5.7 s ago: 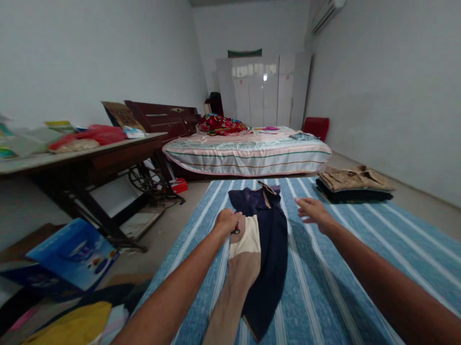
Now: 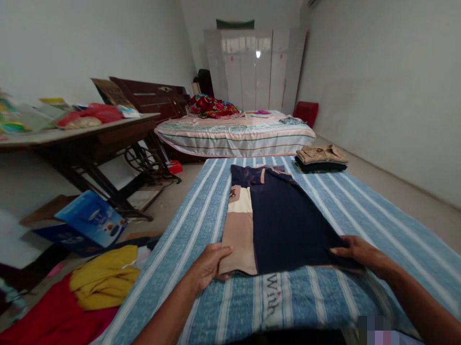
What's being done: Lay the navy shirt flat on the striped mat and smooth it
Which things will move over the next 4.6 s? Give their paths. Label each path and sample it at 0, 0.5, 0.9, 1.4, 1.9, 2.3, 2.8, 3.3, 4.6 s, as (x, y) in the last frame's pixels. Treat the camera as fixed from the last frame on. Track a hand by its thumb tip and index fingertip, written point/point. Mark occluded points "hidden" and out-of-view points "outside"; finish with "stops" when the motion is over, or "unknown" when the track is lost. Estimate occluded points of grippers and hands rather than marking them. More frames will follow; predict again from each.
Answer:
navy shirt with beige panels: (274, 218) (273, 217) (268, 216) (270, 217) (274, 216) (274, 216) (274, 216) (264, 221) (265, 219)
left hand: (237, 248)/(237, 246) (236, 258)/(230, 259) (234, 258)/(222, 264) (227, 258)/(215, 273) (219, 265)/(210, 276) (256, 270)/(253, 249) (250, 270)/(252, 259) (173, 270)/(173, 273) (189, 254)/(183, 258)
right hand: (330, 249)/(331, 250) (347, 253)/(354, 257) (335, 260)/(329, 254) (303, 298)/(294, 283) (308, 319)/(298, 315) (284, 298)/(275, 290) (278, 276)/(274, 280) (269, 235)/(267, 238) (253, 304)/(252, 309)

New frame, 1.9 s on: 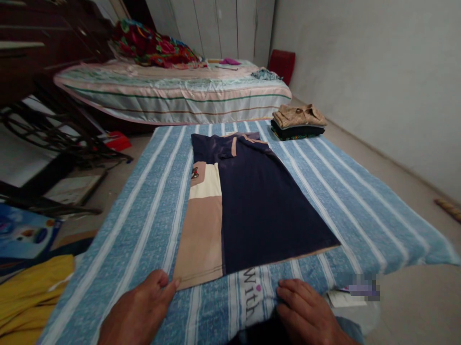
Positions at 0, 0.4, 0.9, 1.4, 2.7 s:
navy shirt with beige panels: (247, 199) (247, 199) (247, 199) (235, 207) (237, 203)
left hand: (177, 281)/(166, 296) (228, 272)/(223, 248) (221, 274)/(223, 259) (98, 312)/(103, 311) (129, 275)/(123, 280)
right hand: (288, 312)/(277, 311) (262, 299)/(252, 293) (254, 283)/(249, 286) (241, 231)/(239, 233) (223, 332)/(223, 335)

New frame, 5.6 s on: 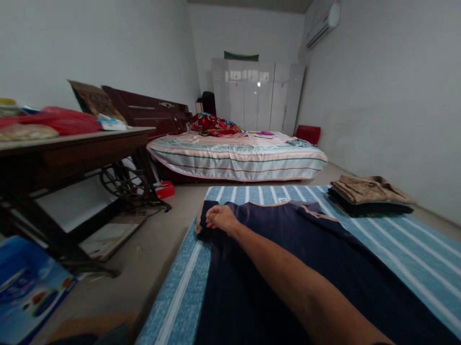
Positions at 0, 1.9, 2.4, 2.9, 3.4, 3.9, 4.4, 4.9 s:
navy shirt with beige panels: (295, 268) hidden (285, 265) (282, 267) (285, 261) (287, 265) (309, 306) (309, 306)
right hand: (208, 216)/(208, 218) (309, 213)/(310, 208) (311, 203)/(311, 204) (302, 198)/(301, 197) (305, 200)/(304, 199) (340, 221)/(337, 217) (359, 266)/(353, 248) outside

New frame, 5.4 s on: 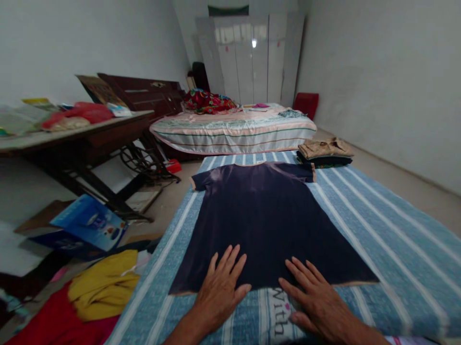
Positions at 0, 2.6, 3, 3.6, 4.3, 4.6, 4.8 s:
left hand: (245, 285)/(247, 256) (221, 274)/(213, 255) (221, 274)/(213, 255) (219, 274)/(212, 254) (219, 275)/(212, 255) (218, 274)/(210, 254) (236, 259)/(227, 242)

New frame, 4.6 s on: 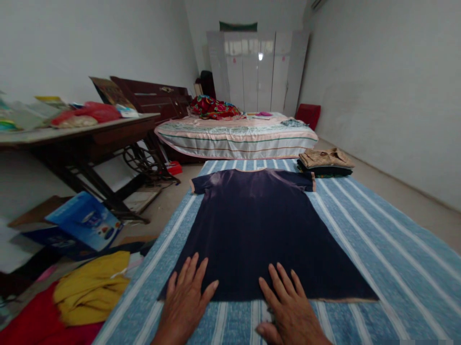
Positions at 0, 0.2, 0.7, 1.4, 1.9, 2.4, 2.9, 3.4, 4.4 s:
left hand: (212, 282)/(205, 260) (230, 267)/(223, 248) (263, 256)/(255, 237) unknown
right hand: (260, 329)/(258, 280) (260, 328)/(258, 281) (258, 329)/(257, 281) (280, 280)/(284, 252) (279, 284)/(283, 255) unknown

